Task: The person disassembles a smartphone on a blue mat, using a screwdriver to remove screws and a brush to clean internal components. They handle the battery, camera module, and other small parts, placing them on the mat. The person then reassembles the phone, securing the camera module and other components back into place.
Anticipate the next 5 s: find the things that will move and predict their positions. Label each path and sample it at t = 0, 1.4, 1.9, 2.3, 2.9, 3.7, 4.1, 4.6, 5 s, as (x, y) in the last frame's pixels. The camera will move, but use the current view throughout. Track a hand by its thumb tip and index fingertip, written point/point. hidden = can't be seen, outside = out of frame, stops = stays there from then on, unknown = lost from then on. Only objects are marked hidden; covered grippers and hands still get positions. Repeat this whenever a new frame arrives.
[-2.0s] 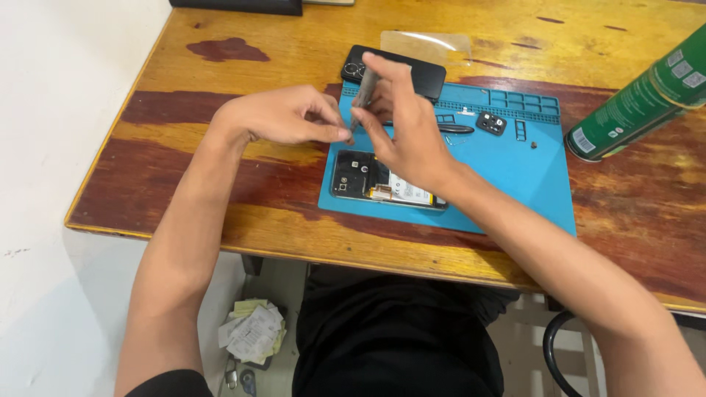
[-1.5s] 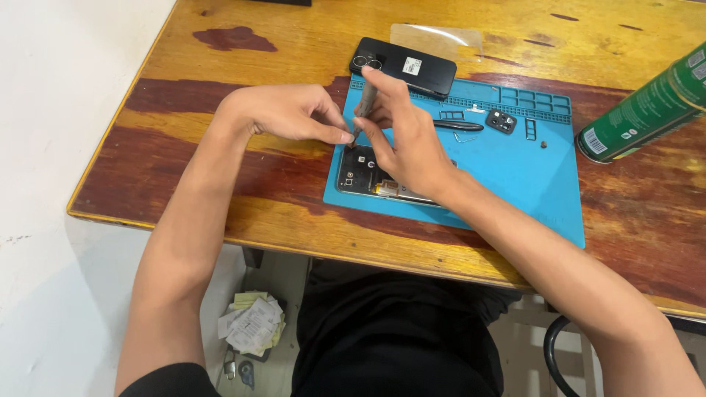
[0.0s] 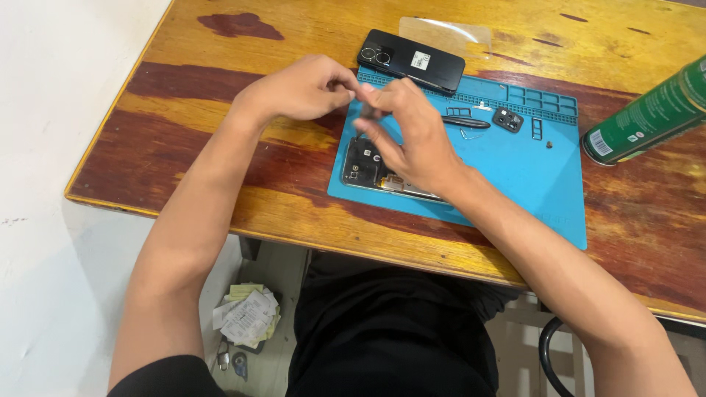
gray precision screwdriver: (370, 112) (403, 111) (480, 85) (462, 93) (454, 97) (442, 109) (442, 96) (444, 90) (446, 87)
black-handled cleaning brush: (447, 119) (418, 82) (374, 52) (385, 62) (395, 79) (410, 77) stops
left hand: (350, 98)/(358, 95) (367, 73)/(368, 57) (332, 49)/(330, 38) (346, 73)/(342, 62) (356, 100)/(351, 90) (388, 108)/(386, 96) (407, 111)/(409, 90) (409, 104)/(412, 86) (409, 100)/(414, 85)
right hand: (356, 123)/(363, 95) (392, 124)/(365, 99) (461, 98)/(469, 94) (452, 103)/(461, 101) (447, 110)/(456, 103) (425, 117)/(427, 111) (416, 105)/(416, 114) (417, 95)/(411, 104) (417, 92)/(418, 109)

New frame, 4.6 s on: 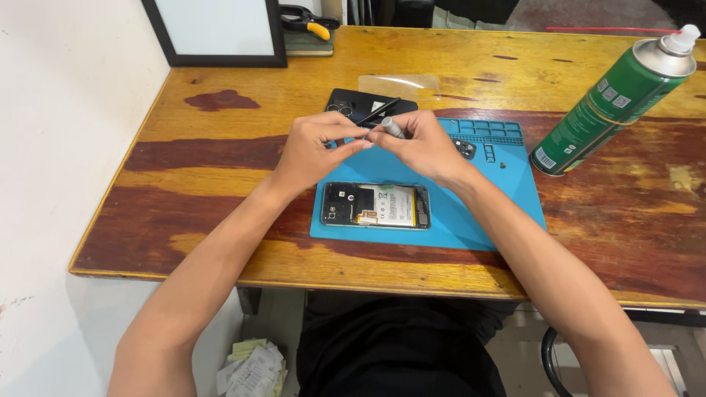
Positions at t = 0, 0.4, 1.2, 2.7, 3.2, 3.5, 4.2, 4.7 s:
gray precision screwdriver: (394, 129) (395, 126) (396, 117) (405, 101) (411, 104) (414, 105) (401, 112) (434, 138)
left hand: (365, 144)/(366, 129) (365, 140)/(366, 128) (352, 132)/(353, 129) (343, 138)/(342, 146) (354, 127)/(354, 149) (357, 130)/(353, 151) (359, 140)/(358, 157) (406, 196)/(404, 185)
right hand: (372, 135)/(369, 143) (372, 133)/(375, 147) (381, 124)/(379, 127) (398, 99)/(420, 59) (401, 105)/(435, 71) (401, 108)/(438, 80) (386, 118)/(420, 86) (419, 144)/(446, 107)

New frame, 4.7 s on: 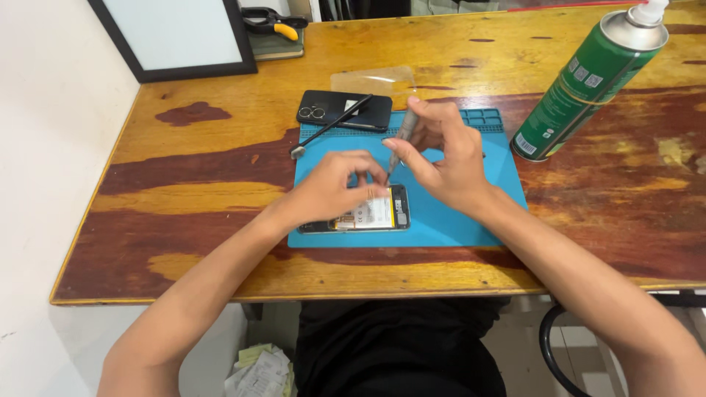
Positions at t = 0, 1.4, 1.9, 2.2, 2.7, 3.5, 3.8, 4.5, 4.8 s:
gray precision screwdriver: (403, 137) (394, 170) (394, 169) (395, 169) (391, 173) (394, 172) (400, 156) (451, 116) (459, 108)
black-handled cleaning brush: (332, 125) (332, 125) (332, 125) (332, 125) (332, 125) (330, 123) (327, 124) (295, 88) (332, 139)
left hand: (385, 197)/(383, 185) (380, 254)/(391, 207) (378, 247)/(390, 193) (380, 248)/(389, 198) (384, 246)/(387, 201) (305, 142)/(296, 136) (303, 145)/(295, 138) (273, 110)/(266, 102) (304, 141)/(301, 132)
right hand: (389, 144)/(410, 104) (384, 189)/(387, 153) (395, 185)/(399, 161) (395, 185)/(405, 165) (397, 189)/(394, 165) (393, 191)/(388, 160) (401, 163)/(402, 135) (428, 118)/(437, 107) (440, 104)/(445, 101)

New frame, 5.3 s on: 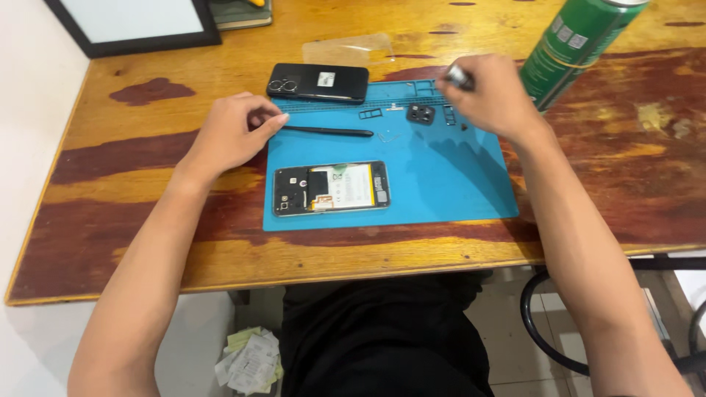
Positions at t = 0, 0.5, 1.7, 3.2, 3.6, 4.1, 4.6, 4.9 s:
gray precision screwdriver: (460, 78) (440, 103) (390, 115) (389, 111) (385, 116) (385, 102) (400, 107) (388, 119)
black-handled cleaning brush: (313, 129) (312, 132) (272, 118) (261, 134) stops
left hand: (286, 121)/(278, 117) (286, 129)/(278, 123) (274, 119)/(272, 116) (309, 135)/(306, 128) (309, 137)/(306, 133) (311, 130)/(308, 127) (301, 124)/(299, 121) (303, 125)/(300, 122)
right hand: (438, 84)/(447, 84) (423, 130)/(442, 117) (373, 121)/(365, 104) (391, 119)/(379, 106) (384, 125)/(375, 114) (384, 109)/(376, 94) (394, 116)/(385, 107) (377, 127)/(371, 121)

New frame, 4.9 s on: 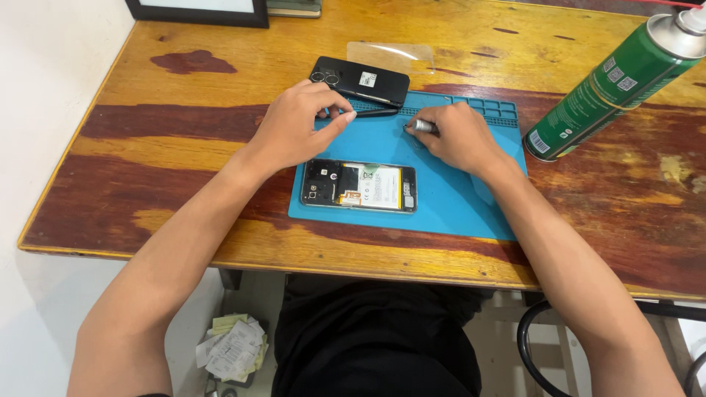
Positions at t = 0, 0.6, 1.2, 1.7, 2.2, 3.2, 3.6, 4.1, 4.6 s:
gray precision screwdriver: (427, 127) (425, 120) (419, 131) (432, 126) (433, 116) (436, 115) (409, 143) (435, 116) (433, 110)
left hand: (350, 117)/(347, 114) (368, 137)/(361, 124) (387, 137)/(382, 132) (366, 112)/(358, 109) (338, 164)/(342, 156) (360, 150)/(353, 148) (373, 132)/(371, 142) (357, 106)/(352, 132) (362, 111)/(362, 129)
right hand: (415, 133)/(410, 125) (412, 122)/(416, 117) (392, 128)/(386, 139) (422, 107)/(402, 110) (421, 113)/(408, 108) (419, 113)/(412, 99) (387, 149)/(386, 130) (412, 111)/(413, 98) (416, 108)/(424, 94)

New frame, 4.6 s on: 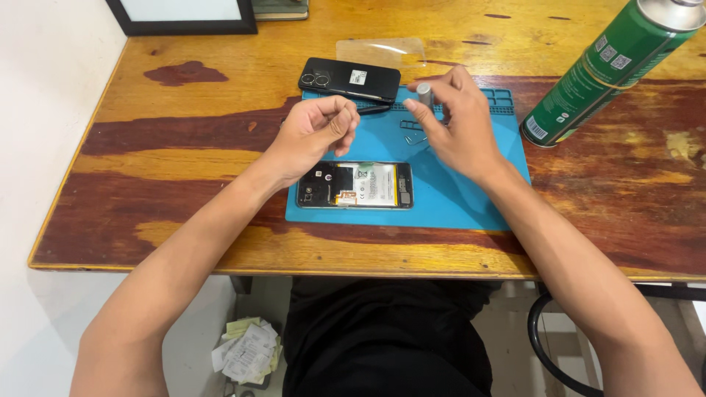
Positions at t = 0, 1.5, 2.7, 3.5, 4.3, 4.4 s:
gray precision screwdriver: (425, 104) (419, 112) (422, 107) (411, 122) (413, 129) (415, 132)
left hand: (351, 111)/(353, 128) (362, 119)/(365, 139) (377, 133)/(391, 142) (408, 223)/(408, 160) (405, 217)/(398, 138) (403, 217)/(396, 133)
right hand: (407, 103)/(414, 88) (416, 119)/(457, 103) (414, 104)/(441, 82) (401, 129)/(415, 110) (404, 134)/(424, 120) (407, 134)/(429, 121)

